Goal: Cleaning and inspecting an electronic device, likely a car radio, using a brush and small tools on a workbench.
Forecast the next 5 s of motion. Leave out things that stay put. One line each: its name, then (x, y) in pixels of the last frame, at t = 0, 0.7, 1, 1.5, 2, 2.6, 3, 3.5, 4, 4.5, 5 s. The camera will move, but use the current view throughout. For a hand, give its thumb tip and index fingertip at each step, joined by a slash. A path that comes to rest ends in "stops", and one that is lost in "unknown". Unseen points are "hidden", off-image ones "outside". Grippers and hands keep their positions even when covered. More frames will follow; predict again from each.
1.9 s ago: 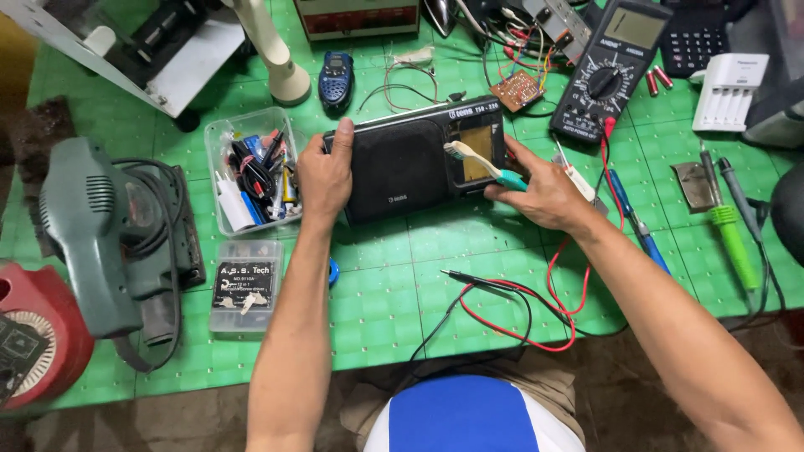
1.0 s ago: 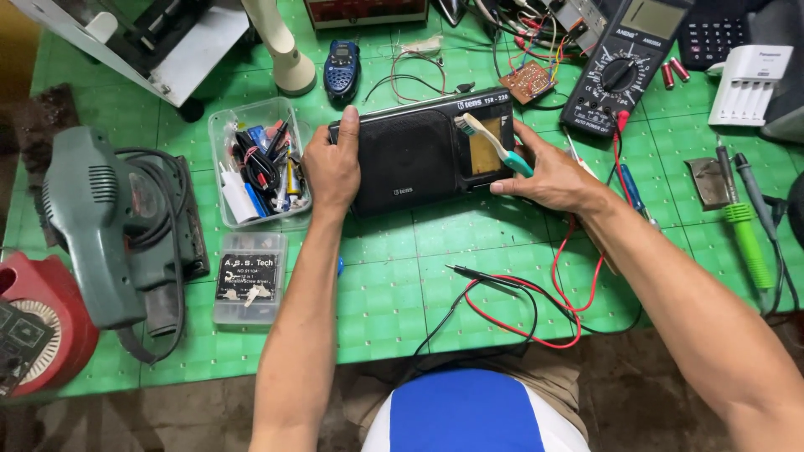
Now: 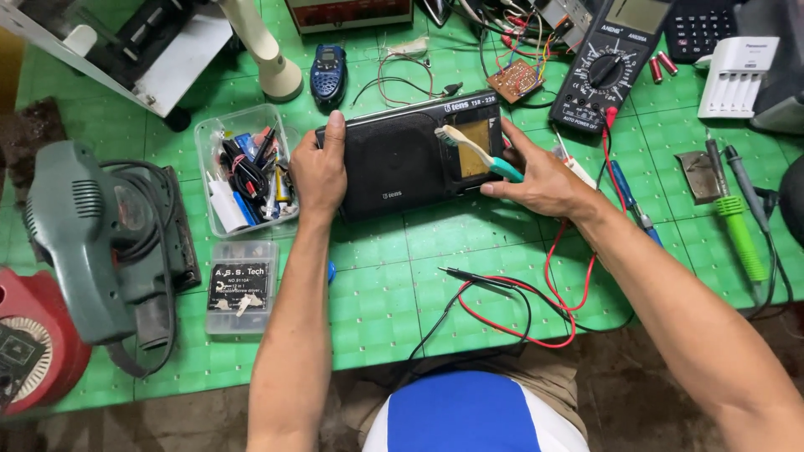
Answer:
teal and white toothbrush: (492, 163) (491, 167) (523, 142) (565, 130) (528, 88) (521, 85) (514, 99) (513, 120) (515, 124) (514, 86) (462, 73)
left hand: (336, 118)/(340, 151) (335, 119)/(336, 152) (334, 120)/(337, 150) (336, 122)/(336, 149) (337, 123)/(337, 150) (336, 122)/(331, 160) (336, 123)/(336, 150) (335, 121)/(339, 150) (332, 118)/(340, 148) (335, 123)/(323, 162) (333, 125)/(321, 164)
right hand: (476, 187)/(492, 113) (477, 193)/(492, 117) (531, 156)/(534, 119) (566, 154)/(570, 129) (510, 120)/(506, 84) (494, 122)/(496, 62) (491, 143)/(495, 74) (489, 167)/(490, 89) (491, 172)/(495, 97) (480, 131)/(492, 62) (452, 127)/(450, 82)

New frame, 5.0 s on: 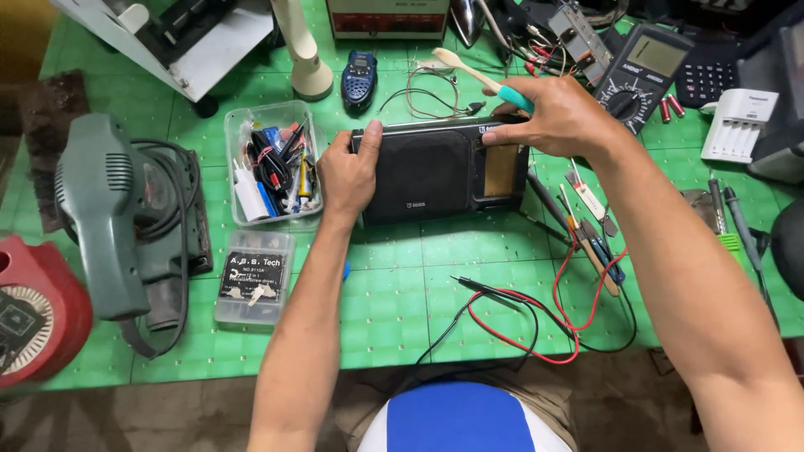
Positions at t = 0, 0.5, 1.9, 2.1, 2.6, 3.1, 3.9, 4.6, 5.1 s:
black portable radio: (437, 168) (437, 168) (441, 167) (441, 168) (439, 169) (448, 147) (481, 152) (476, 171) (476, 176)
teal and white toothbrush: (502, 92) (510, 107) (546, 183) (544, 186) (587, 129) (561, 167) (634, 135) (593, 132) (591, 139)
left hand: (373, 126)/(353, 163) (373, 125)/(356, 161) (373, 124)/(359, 160) (373, 124)/(357, 161) (374, 126)/(366, 150) (354, 126)/(369, 154) (400, 159)/(418, 151) (435, 217)/(425, 96) (477, 190)/(453, 120)
right hand: (488, 140)/(488, 98) (476, 163)/(503, 69) (561, 193)/(541, 174) (560, 195)/(539, 178) (588, 141)/(584, 122) (529, 176)/(528, 176) (545, 169)/(563, 110) (528, 187)/(529, 115) (600, 148)/(582, 135)

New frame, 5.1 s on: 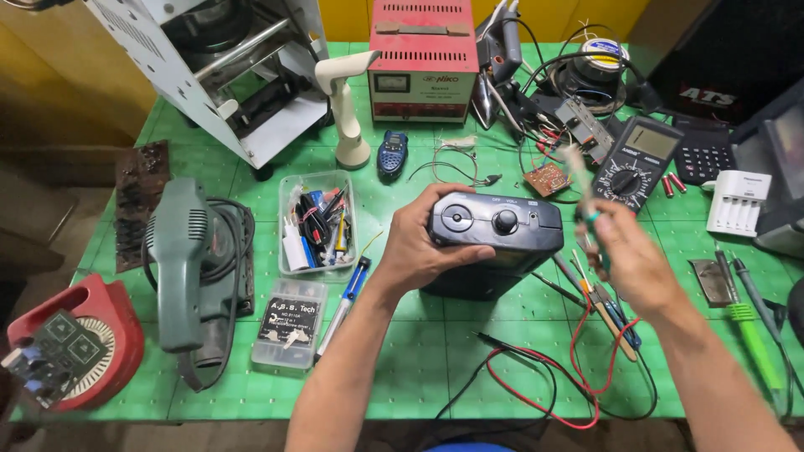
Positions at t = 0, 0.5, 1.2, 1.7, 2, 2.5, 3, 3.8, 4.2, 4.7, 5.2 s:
teal and white toothbrush: (590, 213) (555, 261) (573, 282) stops
right hand: (599, 221)/(583, 209) (561, 260)/(576, 243) (524, 252)/(529, 244) (506, 225)/(504, 202) (503, 222)/(500, 206) (502, 220)/(499, 204) (502, 226)/(504, 203) (498, 223)/(503, 205) (501, 224)/(503, 203) (515, 227)/(497, 211) (515, 227)/(503, 205)

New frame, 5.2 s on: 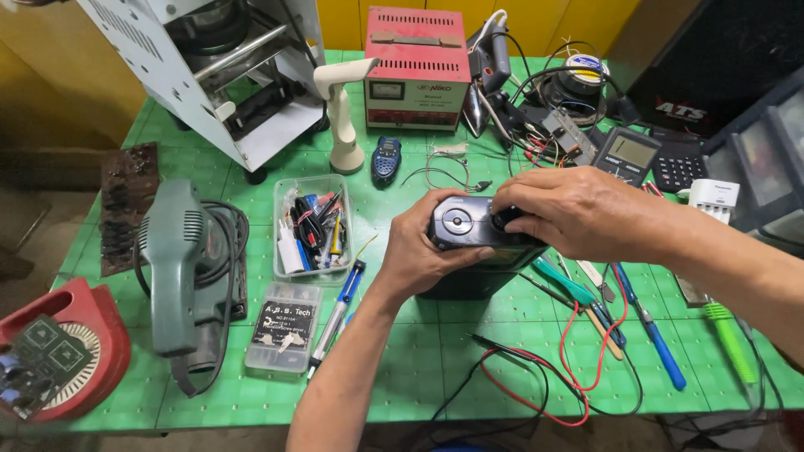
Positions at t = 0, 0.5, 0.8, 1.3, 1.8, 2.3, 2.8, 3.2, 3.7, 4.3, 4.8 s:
right hand: (511, 228)/(499, 208) (586, 165)/(567, 148) (528, 262)/(539, 188) (497, 227)/(510, 213) (511, 226)/(510, 204) (499, 231)/(506, 203) (511, 224)/(503, 204) (508, 223)/(504, 204) stops

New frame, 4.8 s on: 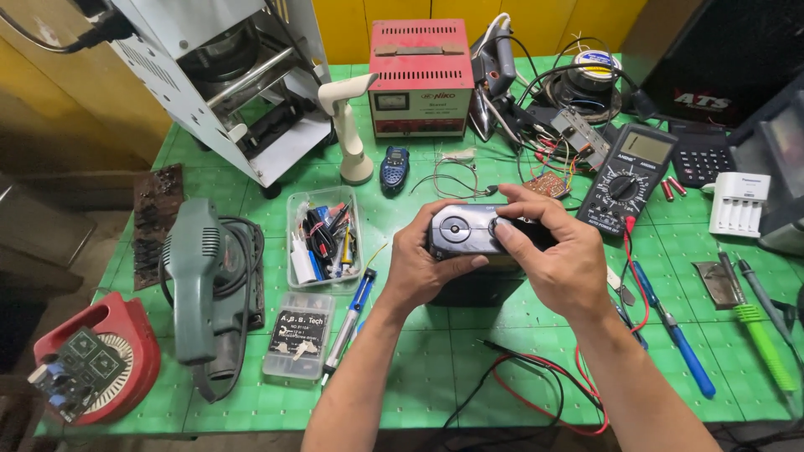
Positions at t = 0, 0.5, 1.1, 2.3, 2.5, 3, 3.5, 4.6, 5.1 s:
right hand: (499, 228)/(501, 213) (500, 228)/(498, 214) (500, 224)/(501, 214) (449, 231)/(460, 223) (449, 234)/(465, 219) (462, 224)/(479, 219) (452, 226)/(461, 222) (515, 222)/(515, 206) (465, 224)/(479, 217)

